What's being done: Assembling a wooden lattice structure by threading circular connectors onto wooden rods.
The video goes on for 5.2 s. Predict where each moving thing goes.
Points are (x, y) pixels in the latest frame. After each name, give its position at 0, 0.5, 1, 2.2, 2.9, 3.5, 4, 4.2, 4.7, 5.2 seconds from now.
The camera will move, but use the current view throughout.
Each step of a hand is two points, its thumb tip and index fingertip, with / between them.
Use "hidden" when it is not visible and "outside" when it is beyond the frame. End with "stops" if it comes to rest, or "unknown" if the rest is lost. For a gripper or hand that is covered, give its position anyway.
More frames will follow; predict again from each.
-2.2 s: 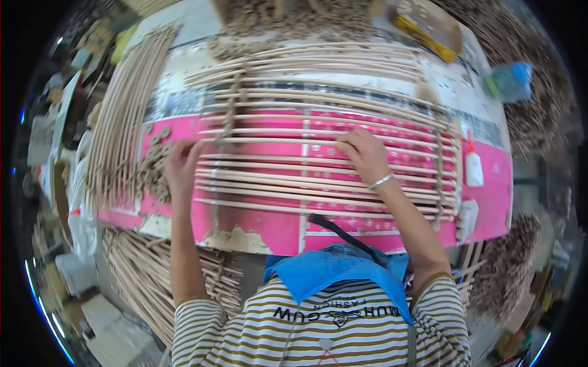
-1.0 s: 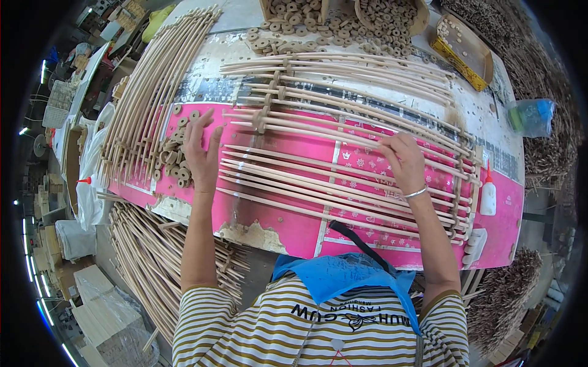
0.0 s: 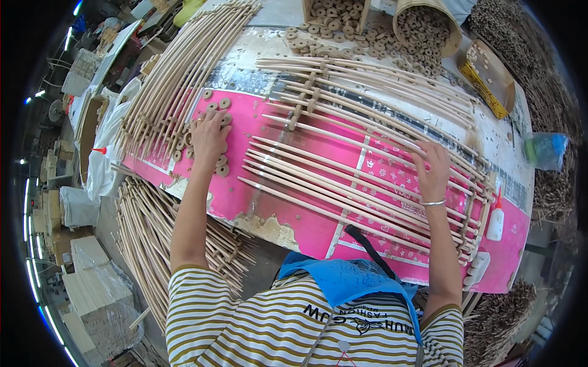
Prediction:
pointed wooden rod: (375, 150) (375, 150) (375, 150) (375, 150) (375, 150) (375, 150) (375, 150) (375, 150) (382, 141) (382, 133)
pointed wooden rod: (367, 173) (366, 174) (368, 170) (365, 162) (368, 162) (374, 167) (379, 168) (376, 167) (375, 150) (375, 150)
brown ring connector: (292, 124) (292, 124) (292, 124) (292, 124) (292, 124) (292, 124) (292, 124) (292, 124) (302, 111) (299, 111)
brown ring connector: hidden (235, 123) (244, 124) (270, 128) (278, 131) (277, 135) (279, 134) (276, 134) (293, 123) (293, 123)
left hand: (228, 126)/(225, 113) (238, 127)/(238, 117) (239, 127)/(243, 120) (269, 128)/(239, 111) (275, 139)/(278, 119) (273, 141)/(278, 126) (276, 142)/(279, 125) (278, 145)/(278, 127) (258, 120)/(249, 99) (239, 135)/(236, 121)
right hand: (415, 153)/(421, 145) (391, 186)/(394, 182) (394, 183)/(397, 179) (391, 172)/(393, 171) (391, 174)/(394, 168) (382, 172)/(386, 171) (388, 176)/(394, 166) (386, 175)/(391, 167) (421, 159)/(422, 153) (428, 151)/(430, 147)

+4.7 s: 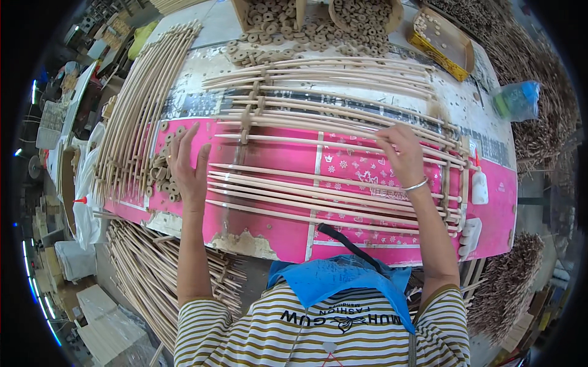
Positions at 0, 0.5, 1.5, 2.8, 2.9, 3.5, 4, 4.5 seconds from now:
pointed wooden rod: (331, 180) (331, 180) (335, 174) (327, 160) stops
brown ring connector: hidden hidden hidden (214, 153) (217, 153) (227, 150) (236, 148) (240, 151)
left hand: (208, 143)/(196, 125) (198, 160)/(192, 148) (192, 177)/(187, 165) (211, 152)/(197, 132) (213, 152)/(199, 132) (225, 149)/(209, 127) (232, 156)/(224, 133) (238, 159)/(237, 144)
right hand: (380, 142)/(381, 136) (388, 132)/(390, 127) (361, 185)/(362, 178) (361, 169)/(363, 164) (360, 170)/(362, 164) (356, 168)/(360, 163) stops

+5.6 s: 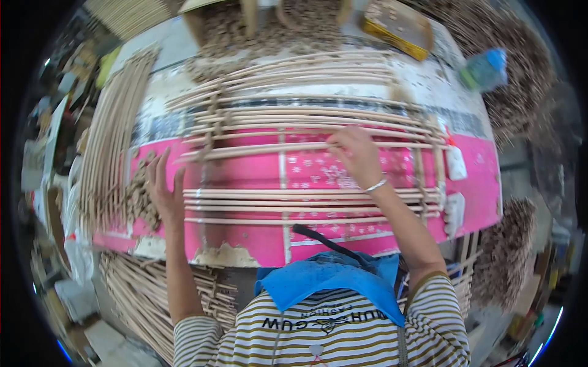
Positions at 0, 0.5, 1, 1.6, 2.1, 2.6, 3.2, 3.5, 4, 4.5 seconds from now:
pointed wooden rod: (310, 144) (298, 112) (299, 99) (294, 101) hidden hidden hidden hidden hidden hidden
pointed wooden rod: (309, 191) (309, 191) (309, 191) (309, 191) (309, 191) (301, 190) (298, 181) (296, 175) (291, 169) (305, 164)
brown ring connector: hidden hidden hidden hidden hidden (162, 181) (166, 179) (167, 181) (181, 177) (185, 174)
left hand: (179, 167)/(167, 149) (174, 173)/(166, 161) (177, 175)/(171, 163) (162, 183)/(156, 171) (161, 188)/(156, 170) (169, 183)/(165, 173) (167, 184)/(171, 175) (169, 183)/(174, 176) (183, 180)/(189, 177) (180, 179)/(185, 177)
right hand: (330, 149)/(333, 142) (363, 115)/(362, 109) (350, 101)/(350, 97) (346, 107)/(345, 101) (330, 184)/(330, 178) (327, 196)/(329, 188) (331, 185)/(332, 180) (336, 181)/(336, 177) (324, 174)/(326, 168) (310, 164)/(314, 161)

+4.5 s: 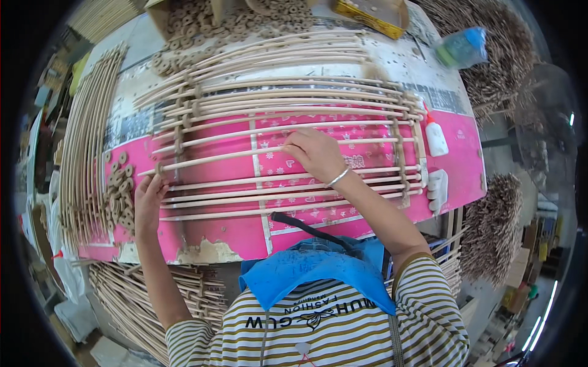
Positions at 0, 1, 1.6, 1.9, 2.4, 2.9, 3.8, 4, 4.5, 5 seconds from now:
pointed wooden rod: (286, 177) (286, 177) (286, 177) (278, 169) (277, 164) (273, 168) (282, 162) (290, 156) (286, 158) (268, 160)
brown ring connector: (159, 170) (176, 162) stops
brown ring connector: hidden hidden hidden hidden (144, 208) (149, 182) (168, 180) (176, 172) stops
left hand: (156, 176)/(161, 174) (179, 169)/(173, 154) (151, 169)/(144, 156) (140, 198)/(134, 187) (144, 216)/(141, 203) (148, 186)/(146, 179) (170, 184)/(166, 174) (176, 180)/(171, 170) (178, 180)/(174, 171) (182, 180)/(175, 172)
right hand: (286, 148)/(290, 145) (300, 146)/(302, 141) (300, 148)/(301, 140) (294, 172)/(295, 164) (296, 170)/(298, 162) (298, 171)/(299, 164) (285, 161)/(288, 157) stops

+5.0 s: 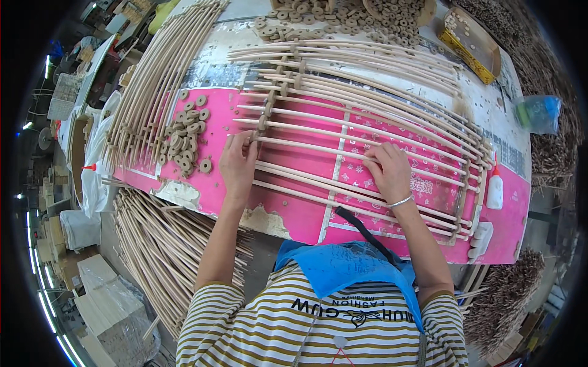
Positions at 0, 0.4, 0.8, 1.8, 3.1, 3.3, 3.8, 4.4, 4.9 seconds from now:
pointed wooden rod: (344, 186) (344, 186) (344, 186) (344, 186) (331, 147) (338, 149) (341, 170) stops
brown ring connector: (206, 166) (206, 166) (206, 166) (206, 166) (206, 166) (206, 165) (201, 156) (211, 156) (202, 159)
left hand: (253, 144)/(250, 133) (261, 142)/(254, 132) (247, 194)/(242, 189) (248, 184)/(245, 181) (218, 190)/(213, 185) (205, 158)/(195, 149) (208, 161)/(203, 152) (201, 158)/(215, 153) (194, 161)/(202, 156)
right hand: (365, 161)/(370, 157) (372, 156)/(373, 145) (371, 179)/(366, 171) (377, 177)/(380, 163) (399, 181)/(399, 175) (404, 183)/(405, 179) (394, 186)/(395, 182) (391, 192)/(393, 186) (397, 189)/(397, 185)

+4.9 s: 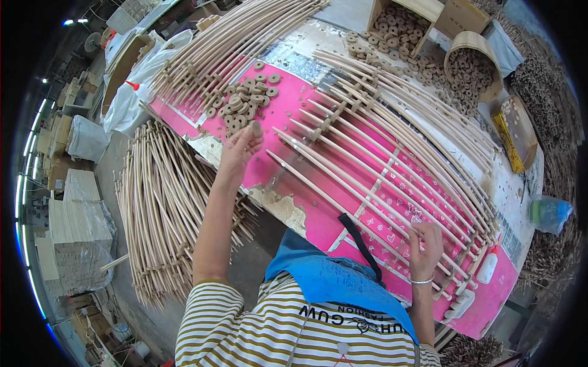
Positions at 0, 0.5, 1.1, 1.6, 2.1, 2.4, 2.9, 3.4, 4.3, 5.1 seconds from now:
pointed wooden rod: (372, 196) (374, 199) (377, 205) (383, 205) (379, 199) stops
brown ring connector: (255, 129) (273, 137) (269, 141) (286, 140) (307, 146) stops
brown ring connector: hidden hidden hidden hidden hidden hidden hidden hidden (275, 132) (297, 155)
left hand: (247, 127)/(255, 126) (264, 133)/(275, 133) (268, 140)/(276, 139) (276, 137)/(283, 138) (295, 155)/(303, 135) (298, 153)/(305, 138) (270, 130)/(274, 119) (249, 128)/(245, 112) (270, 138)/(268, 132) (294, 162)/(291, 156)
right hand: (414, 231)/(416, 227) (408, 226)/(411, 222) (390, 216)/(395, 216) (395, 211)/(397, 212) (401, 219)/(406, 216) (402, 218)/(406, 214) (393, 227)/(398, 219) (388, 229)/(391, 224) (389, 224)/(389, 219) (386, 224)/(390, 222)

